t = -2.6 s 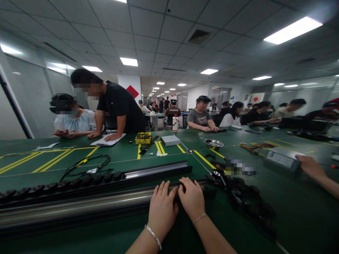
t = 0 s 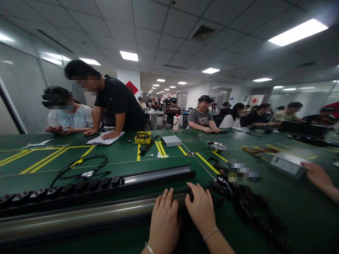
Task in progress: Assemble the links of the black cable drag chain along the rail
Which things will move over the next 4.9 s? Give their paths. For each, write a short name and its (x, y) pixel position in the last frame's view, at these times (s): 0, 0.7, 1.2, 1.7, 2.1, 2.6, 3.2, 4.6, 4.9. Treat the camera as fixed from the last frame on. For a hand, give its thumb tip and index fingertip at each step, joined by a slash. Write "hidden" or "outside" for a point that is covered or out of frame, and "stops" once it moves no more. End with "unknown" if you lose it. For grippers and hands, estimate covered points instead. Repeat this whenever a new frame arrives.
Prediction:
black drag chain link: (191, 194) (193, 193) (194, 193) (196, 193) (196, 193) (197, 192) (199, 192) stops
left hand: (176, 212)/(178, 207) (176, 213)/(178, 207) (175, 213)/(179, 199) (174, 213)/(179, 201) (175, 212)/(179, 198) (174, 213)/(178, 195) (176, 213)/(178, 201) stops
right hand: (192, 196)/(188, 184) (194, 195)/(191, 187) (194, 194)/(192, 184) (194, 194)/(193, 188) (194, 194)/(194, 188) (195, 194)/(196, 187) stops

